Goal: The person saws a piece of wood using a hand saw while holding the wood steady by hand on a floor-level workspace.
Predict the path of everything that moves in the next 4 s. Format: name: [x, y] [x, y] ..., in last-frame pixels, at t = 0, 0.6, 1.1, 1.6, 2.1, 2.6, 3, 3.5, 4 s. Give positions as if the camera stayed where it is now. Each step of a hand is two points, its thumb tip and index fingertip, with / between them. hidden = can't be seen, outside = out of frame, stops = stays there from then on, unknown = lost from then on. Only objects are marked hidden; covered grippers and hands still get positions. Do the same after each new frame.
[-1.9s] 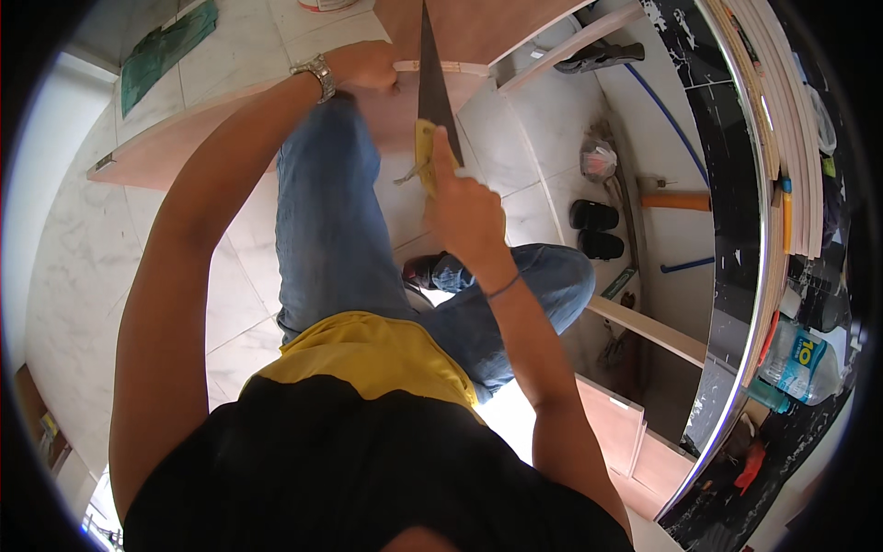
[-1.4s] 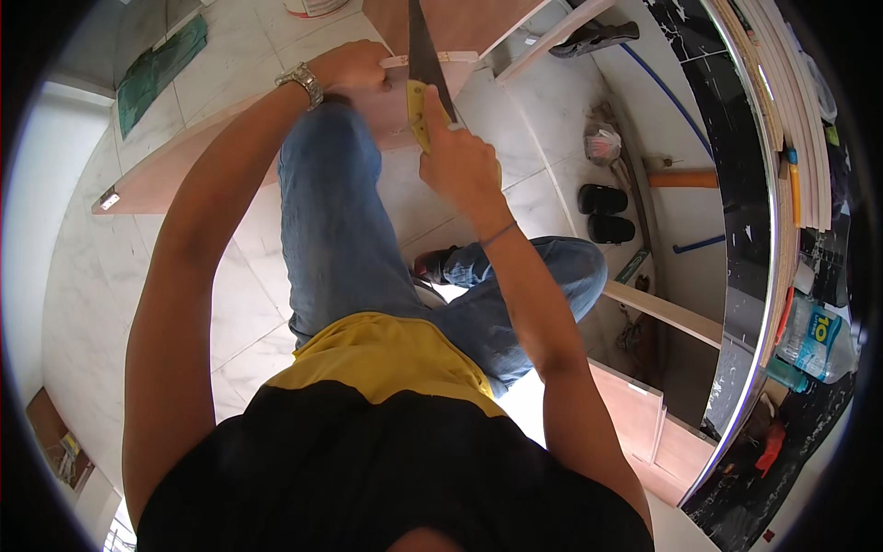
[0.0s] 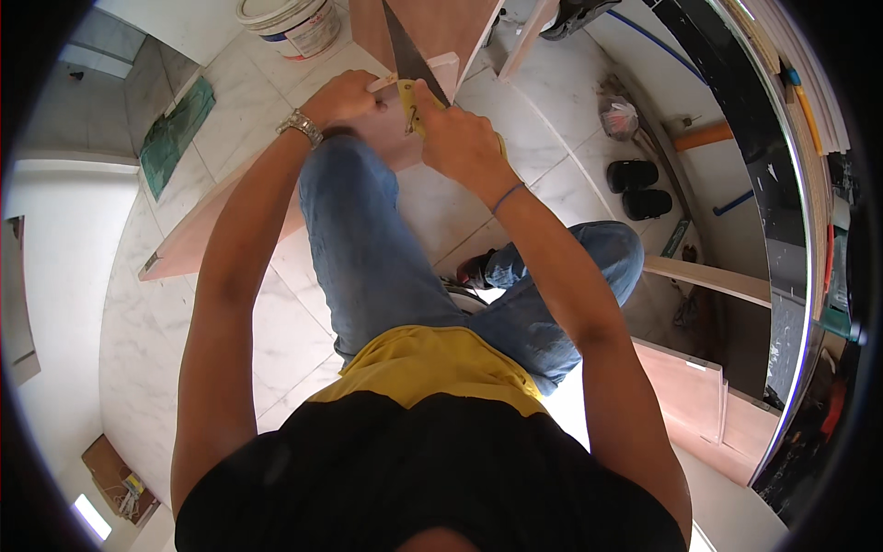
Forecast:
hand saw with yellow handle: [417, 80] [419, 97] [416, 102] [421, 114] [423, 87] [420, 92] [433, 129] [432, 146] [425, 102]
right hand: [437, 155]/[426, 91] [444, 173]/[431, 111] [439, 164]/[423, 100] [451, 198]/[435, 137] [443, 152]/[432, 88] [440, 161]/[436, 98] [451, 204]/[450, 144] [466, 221]/[448, 157] [457, 168]/[439, 103]

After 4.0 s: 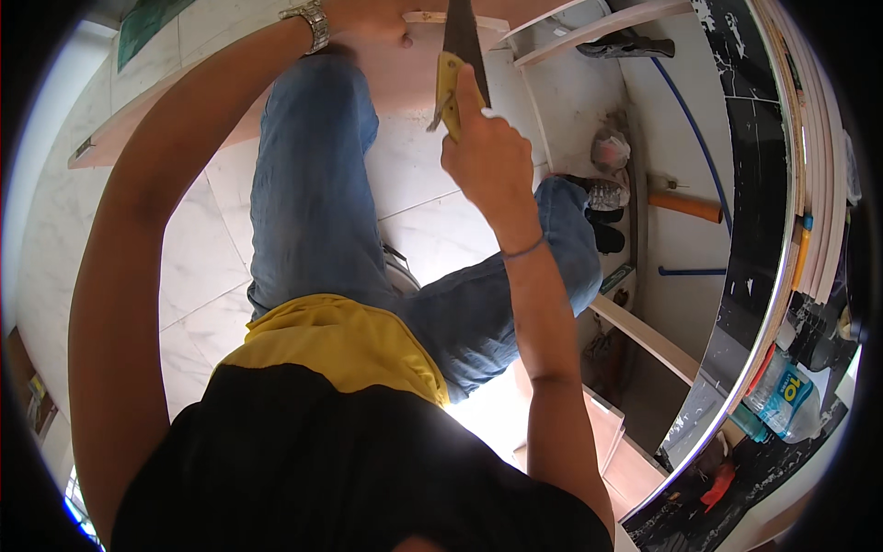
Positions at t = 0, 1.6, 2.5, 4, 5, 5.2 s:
hand saw with yellow handle: [459, 62] [447, 43] [443, 91] [454, 106] [470, 60] [451, 108]
right hand: [456, 143]/[474, 71] [443, 138]/[458, 69] [443, 169]/[458, 95] [447, 189]/[466, 116] [451, 151]/[476, 81] [441, 189]/[462, 112]

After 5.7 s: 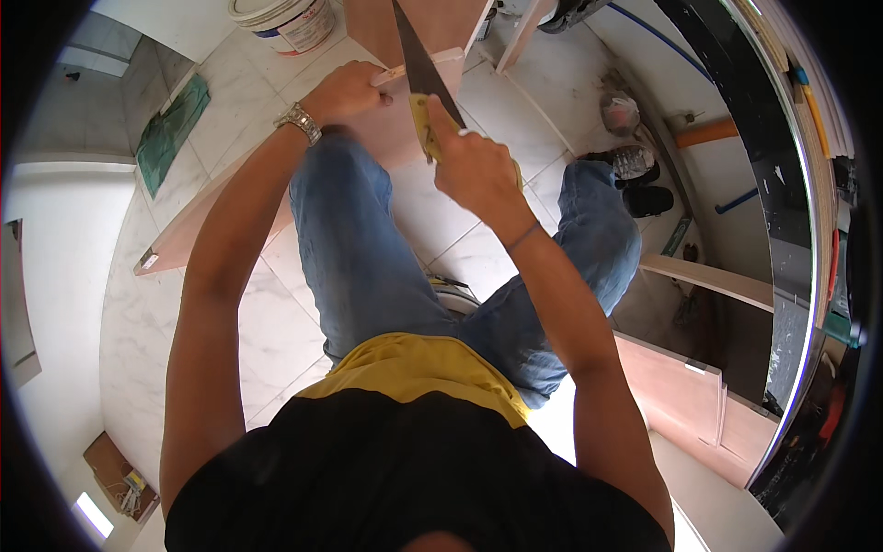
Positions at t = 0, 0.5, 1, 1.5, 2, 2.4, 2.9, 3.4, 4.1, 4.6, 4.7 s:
hand saw with yellow handle: [426, 92] [413, 78] [451, 149] [419, 84] [415, 76] [417, 88] [448, 153] [440, 123] [461, 139] [492, 215] [493, 219]
left hand: [383, 103]/[379, 89] [379, 102]/[372, 89] [382, 102]/[378, 82] [383, 99]/[374, 86] [381, 102]/[373, 91] [381, 102]/[376, 91] [382, 102]/[376, 90] [382, 99]/[373, 87] [384, 101]/[380, 81] [368, 116]/[360, 96] [366, 115]/[357, 94]
right hand: [447, 176]/[437, 108] [432, 147]/[423, 84] [477, 228]/[467, 159] [444, 154]/[429, 90] [443, 147]/[430, 85] [442, 158]/[425, 95] [472, 229]/[459, 158] [463, 197]/[450, 126] [479, 182]/[472, 178] [503, 250]/[498, 255] [500, 252]/[495, 259]

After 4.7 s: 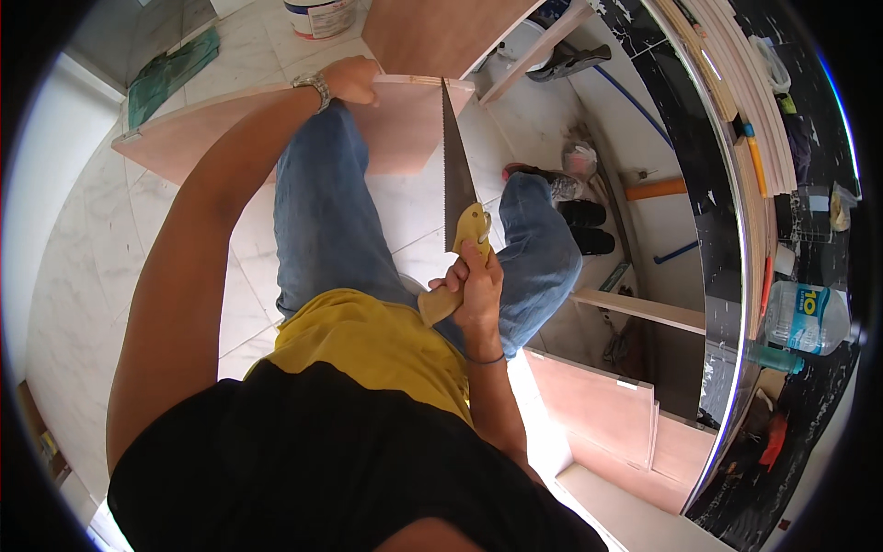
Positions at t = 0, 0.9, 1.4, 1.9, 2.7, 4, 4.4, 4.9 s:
hand saw with yellow handle: [465, 208] [454, 154] [448, 170] [451, 166] [455, 176] [456, 166] [448, 138] [438, 117]
long plywood board: [381, 131] [369, 131] [371, 132] [374, 130] [374, 127] [364, 126] [365, 125] [358, 122]
left hand: [372, 104]/[368, 84] [362, 111]/[357, 91] [358, 112]/[355, 90] [365, 107]/[362, 90] [361, 103]/[358, 86] [363, 95]/[357, 80] [362, 97]/[357, 83] [351, 99]/[346, 84]
right hand: [466, 238]/[460, 245] [456, 182]/[450, 190] [449, 197]/[443, 206] [453, 193]/[444, 202] [464, 207]/[454, 220] [462, 189]/[458, 200] [453, 162]/[451, 175] [442, 141]/[439, 150]

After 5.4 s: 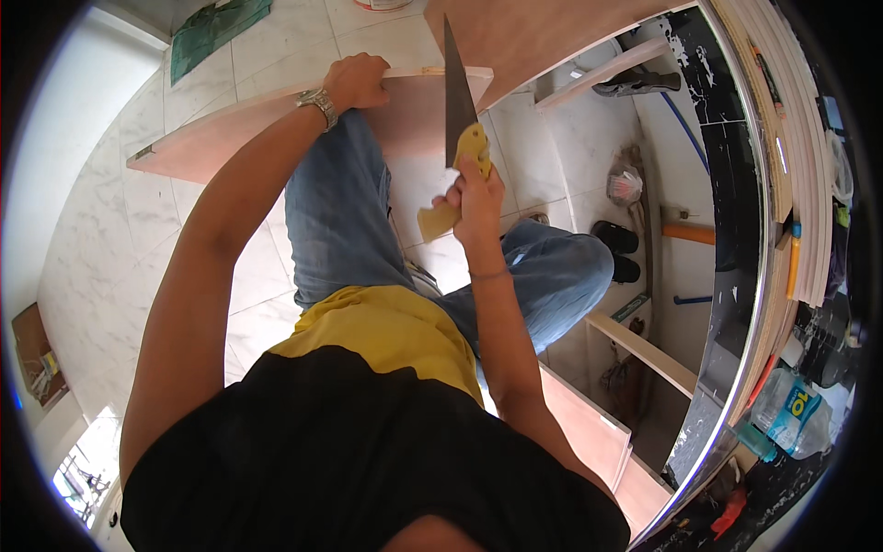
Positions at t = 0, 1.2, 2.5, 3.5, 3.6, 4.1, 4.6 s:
hand saw with yellow handle: [465, 132] [463, 159] [460, 101] [462, 143] [462, 88] [461, 170] [466, 186]
right hand: [464, 157]/[463, 167] [466, 189]/[466, 199] [463, 125]/[459, 134] [466, 168]/[466, 176] [462, 114]/[461, 123] [464, 189]/[462, 199] [469, 205]/[466, 213]

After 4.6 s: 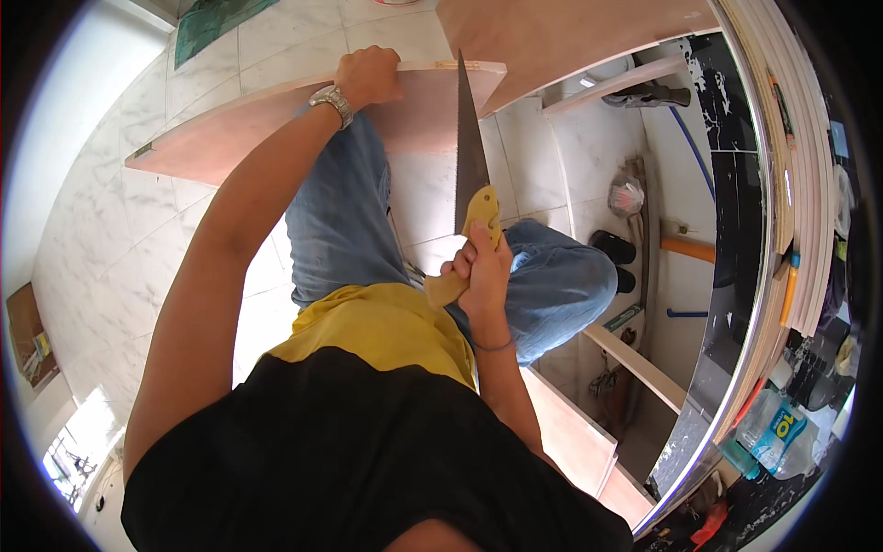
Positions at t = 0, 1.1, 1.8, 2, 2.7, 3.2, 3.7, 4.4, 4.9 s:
hand saw with yellow handle: [475, 193] [475, 161] [449, 168] [460, 177] [486, 211] [469, 199] [465, 171] [468, 188] [475, 204]
long plywood board: [395, 121] [422, 112] [397, 106] [399, 113] [403, 113] [399, 112] stops
left hand: [393, 89]/[385, 74] [406, 82]/[397, 76] [392, 70]/[388, 61] [399, 78]/[396, 61] [397, 91]/[387, 70] [384, 86]/[389, 57] [382, 83]/[386, 59] stops
right hand: [476, 213]/[473, 219] [460, 230]/[482, 176] [453, 234]/[465, 181] [460, 243]/[468, 191] [492, 242]/[481, 247] [473, 234]/[465, 239] [467, 200]/[463, 207] [469, 216]/[465, 222] [474, 230]/[472, 237]

